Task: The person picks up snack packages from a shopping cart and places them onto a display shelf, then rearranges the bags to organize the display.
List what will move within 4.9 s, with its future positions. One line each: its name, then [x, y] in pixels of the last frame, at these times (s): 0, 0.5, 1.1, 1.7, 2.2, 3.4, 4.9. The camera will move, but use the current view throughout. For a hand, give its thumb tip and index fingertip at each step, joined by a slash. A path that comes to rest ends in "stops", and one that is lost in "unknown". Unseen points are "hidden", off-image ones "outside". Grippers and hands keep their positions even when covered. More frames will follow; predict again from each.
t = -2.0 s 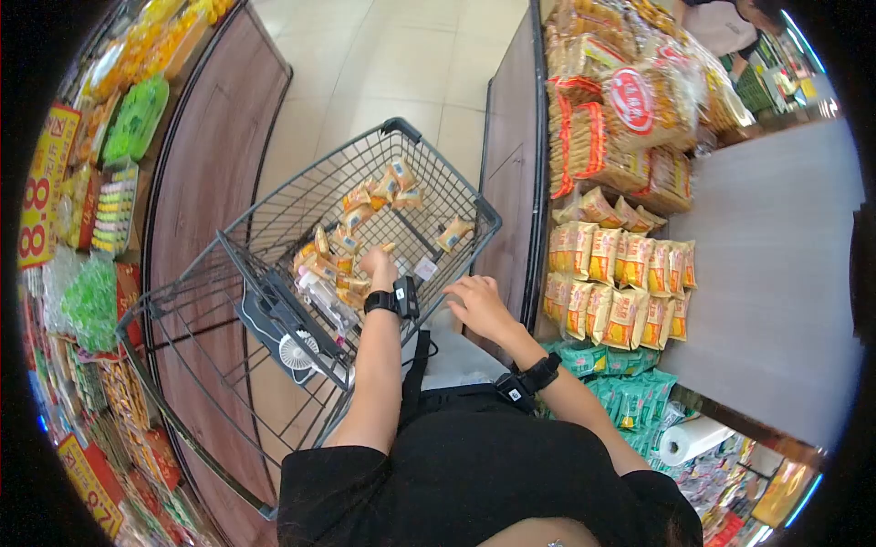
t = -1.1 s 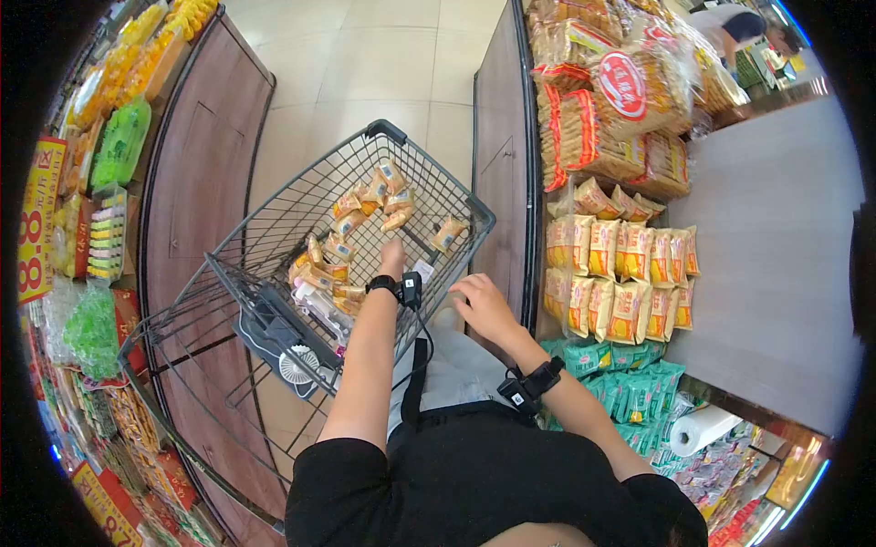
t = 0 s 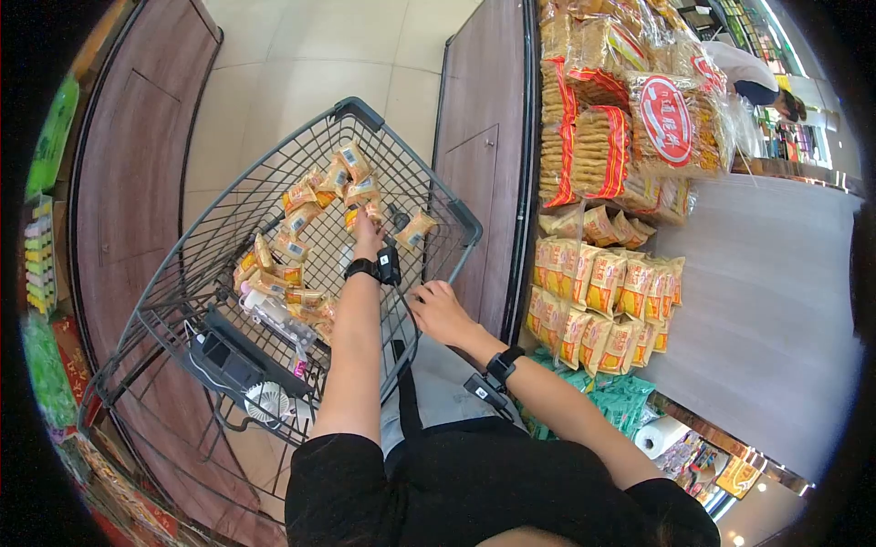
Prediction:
dark gray wire shopping cart: [304, 280] [281, 311] [304, 326] [304, 326] [304, 326] [304, 326] [306, 295]
yellow-orange snack packet: [363, 215] [413, 200] [557, 319] [637, 276] [611, 261] [582, 260] [582, 260]
left hand: [362, 204]/[368, 207] [399, 225]/[415, 213] [569, 391]/[593, 346] [661, 309]/[678, 292] [623, 295]/[657, 286] [406, 333]/[403, 327] [315, 294]/[312, 296]
right hand: [413, 314]/[411, 307] [413, 310]/[410, 297] [606, 358]/[611, 317] [654, 327]/[663, 323] [635, 312]/[652, 300] [471, 363]/[463, 333] [411, 338]/[404, 334]

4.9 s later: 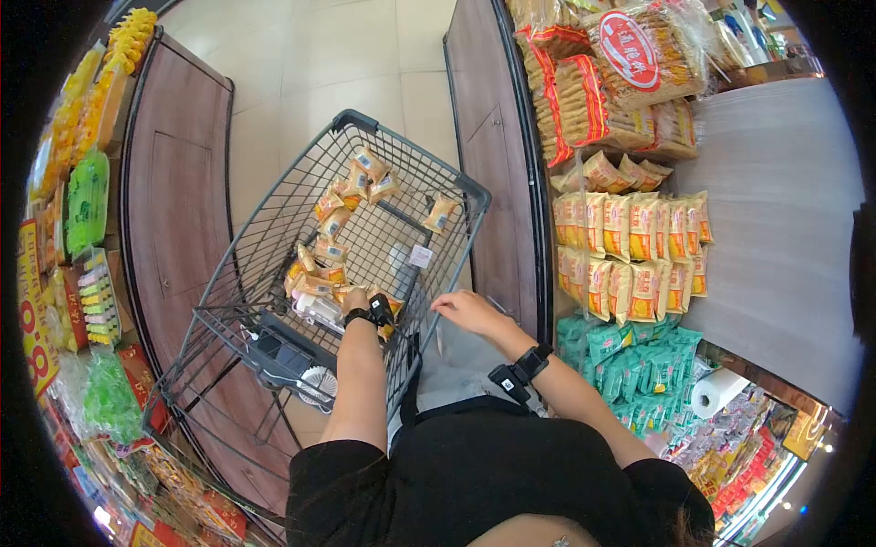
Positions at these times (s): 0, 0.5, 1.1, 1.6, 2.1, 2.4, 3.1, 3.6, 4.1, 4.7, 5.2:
dark gray wire shopping cart: [335, 280] [330, 337] [613, 242] stops
yellow-orange snack packet: [345, 293] [331, 219] [591, 261] [653, 256] [683, 206] [698, 208] [688, 158] [672, 171] [678, 163] [672, 173] [667, 169]
left hand: [363, 291]/[361, 294] [348, 226]/[344, 223] [566, 317]/[572, 321] [668, 267]/[672, 228] [689, 211]/[689, 193] [712, 217]/[711, 201] [710, 172]/[703, 158] [683, 172]/[691, 160] [680, 166]/[692, 166] [678, 166]/[686, 168] [702, 156]/[711, 159]
right hand: [439, 309]/[433, 307] [453, 293]/[451, 270] [641, 320]/[658, 286] [694, 310]/[711, 295] [714, 272]/[724, 252] [713, 245]/[728, 235] [731, 248]/[743, 238] [725, 255]/[735, 246] [722, 257]/[731, 247] [722, 262]/[730, 253] [717, 259]/[720, 246]

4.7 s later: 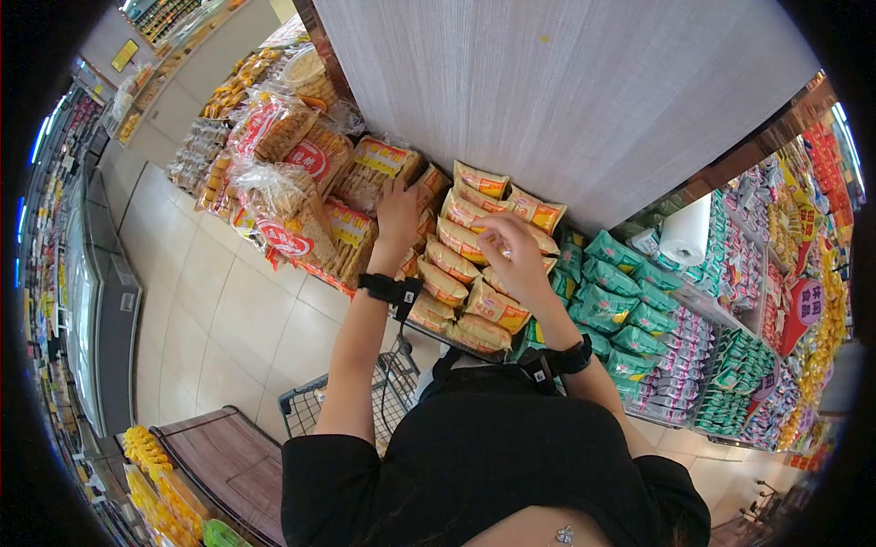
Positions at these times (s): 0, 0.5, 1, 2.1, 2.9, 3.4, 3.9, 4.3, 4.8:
dark gray wire shopping cart: [335, 421] [335, 421] [335, 421] [366, 504] [336, 457] stops
yellow-orange snack packet: hidden hidden hidden [384, 490] hidden hidden [285, 423] [324, 390] [465, 315]
left hand: [409, 199]/[416, 186] [364, 231]/[370, 221] [321, 391]/[322, 381] [381, 412]/[384, 417] [371, 414]/[378, 411] [354, 415]/[361, 412] [287, 425]/[289, 419] [322, 385]/[325, 367] [444, 320]/[444, 286]
right hand: [482, 242]/[478, 225] [459, 271]/[452, 255] [408, 380]/[396, 374] [390, 448]/[381, 445] [359, 401]/[355, 398] [358, 393]/[353, 390] [358, 401]/[351, 397] [365, 384]/[354, 346] [476, 313]/[459, 290]

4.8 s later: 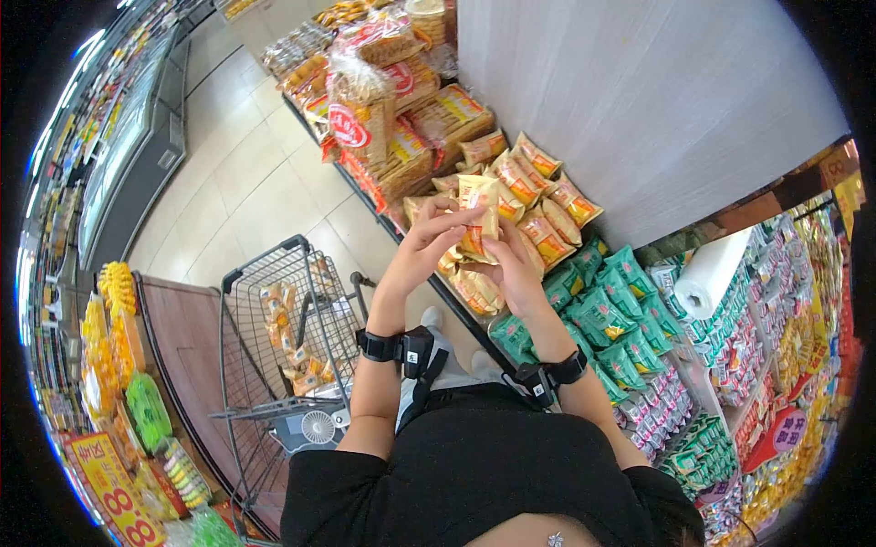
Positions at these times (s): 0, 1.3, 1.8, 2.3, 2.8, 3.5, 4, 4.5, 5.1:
dark gray wire shopping cart: [290, 362] [290, 362] [290, 362] [290, 362] [293, 372] [302, 393] [308, 404] stops
yellow-orange snack packet: [478, 216] [464, 162] [465, 164] [456, 167] stops
yellow-orange snack packet: [362, 283] [362, 283] [362, 283] [362, 283] [362, 283] [362, 283] [362, 283] [362, 283] [351, 323]
left hand: [456, 229]/[469, 200] [444, 172]/[447, 152] [445, 170]/[451, 153] [380, 191]/[383, 179] [321, 298]/[313, 298] [343, 322]/[336, 319] [341, 334]/[343, 337] [337, 307]/[341, 306] [334, 310]/[340, 316]
right hand: [487, 235]/[480, 216] [489, 213]/[496, 189] [491, 216]/[496, 196] [454, 235]/[449, 225] [407, 270]/[399, 263] [383, 304]/[376, 299] [378, 315]/[372, 311] [372, 325]/[367, 322] [365, 326]/[362, 323]

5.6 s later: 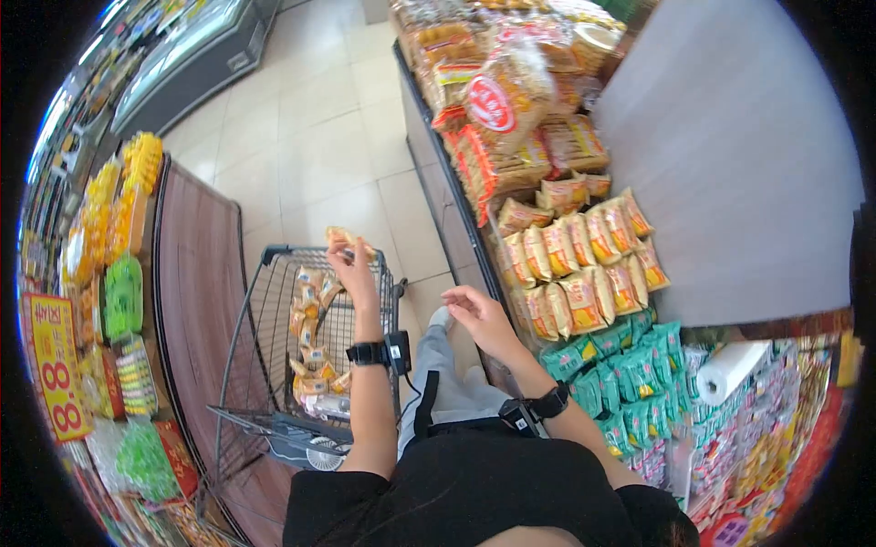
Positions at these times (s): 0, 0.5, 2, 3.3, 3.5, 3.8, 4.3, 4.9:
yellow-orange snack packet: [350, 243] [527, 296] [542, 207] [528, 211] stops
yellow-orange snack packet: [311, 386] [311, 386] [311, 386] [311, 386] [311, 386] [311, 386] [311, 386] [293, 366]
left hand: [361, 246]/[344, 243] [515, 313]/[493, 253] [530, 211]/[534, 185] [337, 344]/[339, 349] [339, 358]/[344, 361] [329, 370]/[319, 378] stops
right hand: [452, 307]/[447, 295] [536, 300]/[543, 273] [588, 275]/[601, 252] [381, 329]/[373, 315] [369, 323]/[363, 312] [383, 327]/[376, 317] [399, 337]/[395, 327] [414, 351]/[410, 339]

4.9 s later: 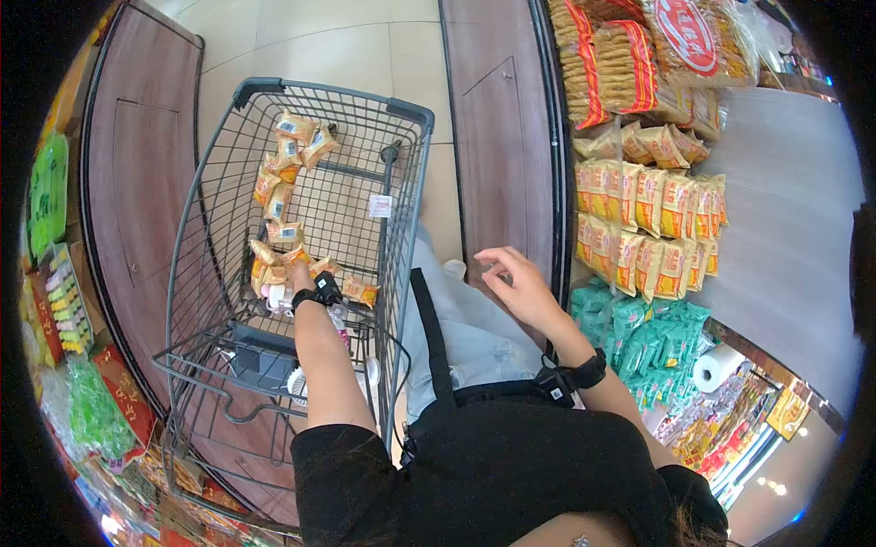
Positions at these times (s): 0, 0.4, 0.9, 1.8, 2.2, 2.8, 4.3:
yellow-orange snack packet: [278, 275] [283, 235] [593, 178] [767, 302] [738, 269] [749, 280] [754, 288]
left hand: [297, 257]/[287, 259] [284, 235]/[282, 242] [552, 183]/[549, 152] [741, 303]/[744, 289] [732, 290]/[733, 286] [714, 254]/[717, 253] [600, 209]/[608, 203]
right hand: [488, 277]/[482, 258] [514, 277]/[509, 256] [638, 293]/[641, 273] [749, 301]/[762, 292] [724, 272]/[733, 265] [737, 277]/[749, 272] [752, 281]/[758, 275]

